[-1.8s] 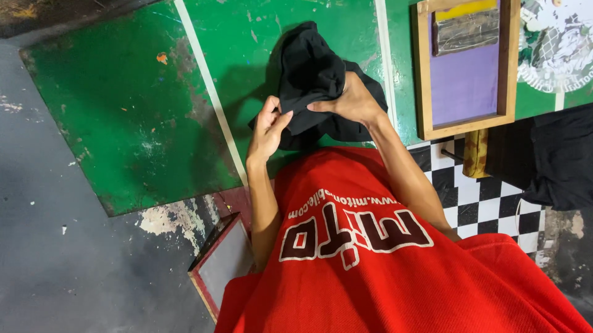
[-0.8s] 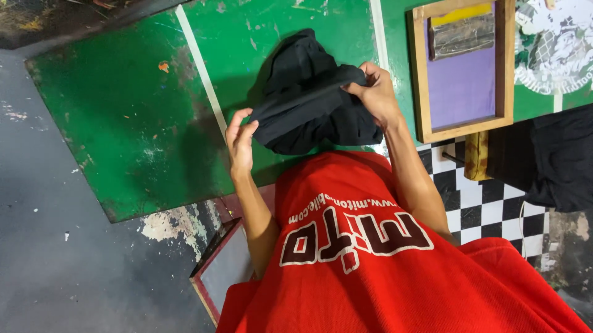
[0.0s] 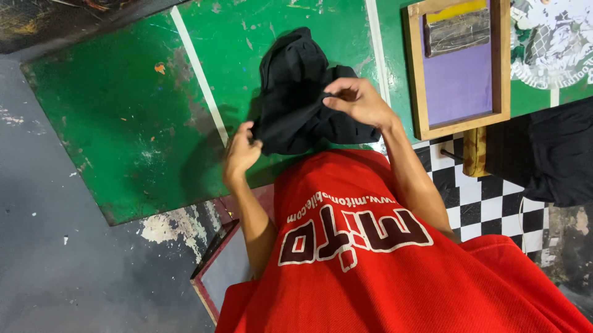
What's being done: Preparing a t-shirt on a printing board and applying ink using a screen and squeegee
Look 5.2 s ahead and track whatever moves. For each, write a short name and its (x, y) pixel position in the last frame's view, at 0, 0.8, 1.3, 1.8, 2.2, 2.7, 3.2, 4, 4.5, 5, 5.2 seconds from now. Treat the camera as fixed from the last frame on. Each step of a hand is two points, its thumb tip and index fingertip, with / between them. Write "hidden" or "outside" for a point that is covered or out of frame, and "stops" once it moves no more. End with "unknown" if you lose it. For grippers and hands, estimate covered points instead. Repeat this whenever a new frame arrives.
black t-shirt: (304, 94) (304, 86) (306, 86) (306, 83) (311, 89) (313, 82) (312, 89) (299, 93) (292, 101) (280, 85) (290, 89)
left hand: (259, 143)/(252, 124) (304, 110)/(311, 110) (310, 123)/(315, 116) (309, 116)/(311, 114) (281, 106)/(287, 81) (308, 101)/(307, 79) (291, 123)/(290, 105) (272, 114)/(271, 104) (215, 120)/(226, 110) (307, 125)/(304, 95) (294, 112)/(295, 106)
right hand: (324, 102)/(322, 94) (322, 121)/(323, 111) (325, 112)/(330, 109) (317, 112)/(320, 105) (363, 59)/(360, 62) (310, 94)/(348, 46) (353, 61)/(352, 56) (318, 111)/(314, 97) (333, 105)/(330, 96) (305, 133)/(294, 108) (336, 115)/(334, 103)

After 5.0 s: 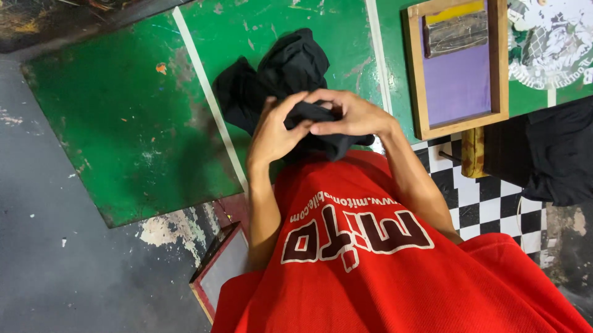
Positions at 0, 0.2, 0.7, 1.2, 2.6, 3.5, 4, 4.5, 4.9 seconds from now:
black t-shirt: (283, 85) (292, 89) (287, 84) (290, 85) (289, 80) (289, 74) (296, 79) (300, 79) (302, 71)
left hand: (308, 124)/(306, 95) (296, 112)/(297, 106) (305, 146)/(294, 146) (329, 151)/(321, 137) (298, 105)/(301, 109) (322, 119)/(318, 89) (311, 112)/(308, 115) (302, 104)/(300, 110) (320, 107)/(320, 87)
right hand: (307, 132)/(297, 108) (337, 115)/(336, 103) (333, 86)/(344, 78) (318, 102)/(322, 90) (312, 123)/(316, 128) (322, 121)/(321, 121) (324, 120)/(324, 122) (330, 116)/(330, 119) (329, 109)/(332, 113)

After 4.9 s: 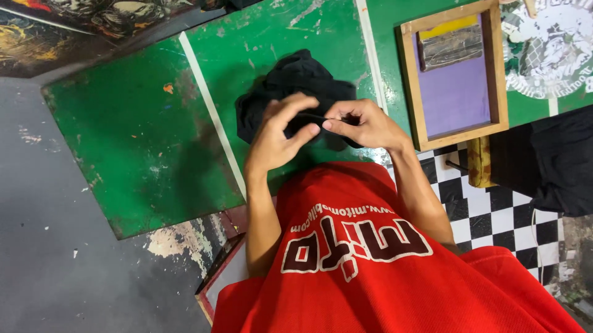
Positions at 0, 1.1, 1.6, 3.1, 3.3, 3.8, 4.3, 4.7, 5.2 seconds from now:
black t-shirt: (296, 91) (299, 97) (301, 100) (292, 99) (291, 97) (316, 102) (305, 97) (303, 105) (302, 101)
left hand: (314, 124)/(314, 106) (303, 133)/(293, 118) (270, 114)/(273, 120) (305, 143)/(298, 137) (309, 148)/(305, 148) (308, 161)/(296, 165) (312, 154)/(308, 158) (298, 159)/(296, 157) (302, 149)/(301, 146)
right hand: (324, 125)/(327, 129) (335, 117)/(337, 120) (339, 121)/(339, 123) (340, 103)/(343, 76) (317, 145)/(311, 144) (454, 49)/(454, 52) (313, 150)/(311, 148) (358, 134)/(356, 128) (309, 147)/(308, 148)

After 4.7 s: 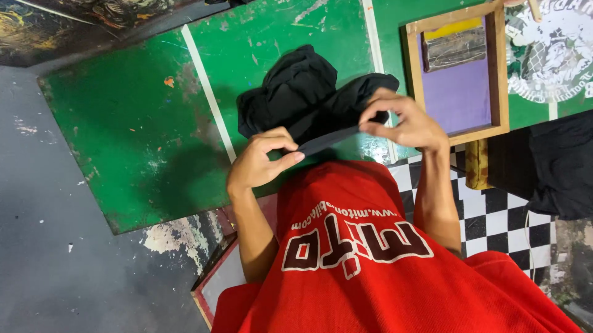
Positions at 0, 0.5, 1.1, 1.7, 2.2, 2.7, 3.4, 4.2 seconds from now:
black t-shirt: (308, 102) (306, 98) (305, 97) (298, 105) (295, 103) (294, 108) (293, 104) (291, 98)
left hand: (301, 156)/(299, 154) (305, 146)/(305, 143) (309, 146)/(307, 140) (294, 147)/(291, 149) (293, 140)/(293, 142) (292, 141)/(289, 139) (292, 141)/(293, 137) (303, 142)/(299, 143)
right hand: (362, 132)/(360, 126) (313, 144)/(312, 145) (324, 137)/(321, 139) (339, 122)/(337, 101) (334, 120)/(334, 122) (377, 95)/(375, 95) (336, 135)/(327, 132) (313, 141)/(312, 144)

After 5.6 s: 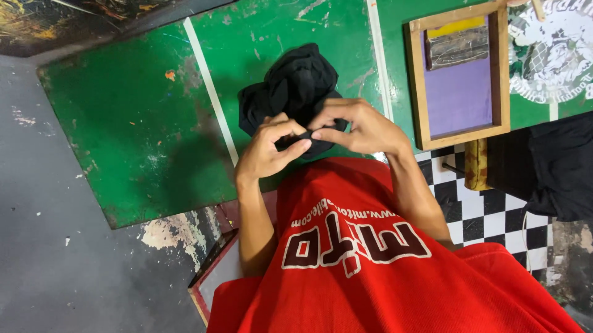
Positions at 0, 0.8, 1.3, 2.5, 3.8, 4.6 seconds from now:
black t-shirt: (292, 93) (305, 86) (303, 85) (299, 85) (301, 93) (301, 92)
left hand: (309, 145)/(304, 144) (295, 118)/(280, 122) (333, 128)/(335, 128) (314, 132)/(310, 111) (298, 140)/(297, 136) (302, 135)/(303, 129)
right hand: (313, 137)/(312, 134) (378, 61)/(380, 63) (336, 117)/(323, 105) (317, 125)/(318, 126) (336, 120)/(335, 121) (355, 109)/(353, 110)

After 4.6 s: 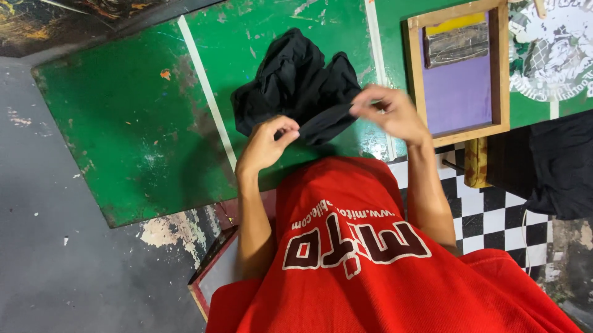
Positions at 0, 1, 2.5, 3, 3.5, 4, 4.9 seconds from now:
black t-shirt: (296, 91) (307, 122) (330, 217) (299, 204) (286, 208) (313, 203) (303, 109)
left hand: (298, 134)/(300, 128) (279, 129)/(255, 130) (328, 221)/(317, 179) (263, 204)/(268, 192) (227, 216)/(218, 186) (259, 224)/(244, 195) (293, 165)/(271, 153)
right hand: (352, 108)/(350, 109) (325, 178)/(348, 180) (320, 210)/(325, 201) (331, 218)/(323, 206) (344, 218)/(338, 198) (404, 175)/(398, 173) (349, 144)/(355, 116)

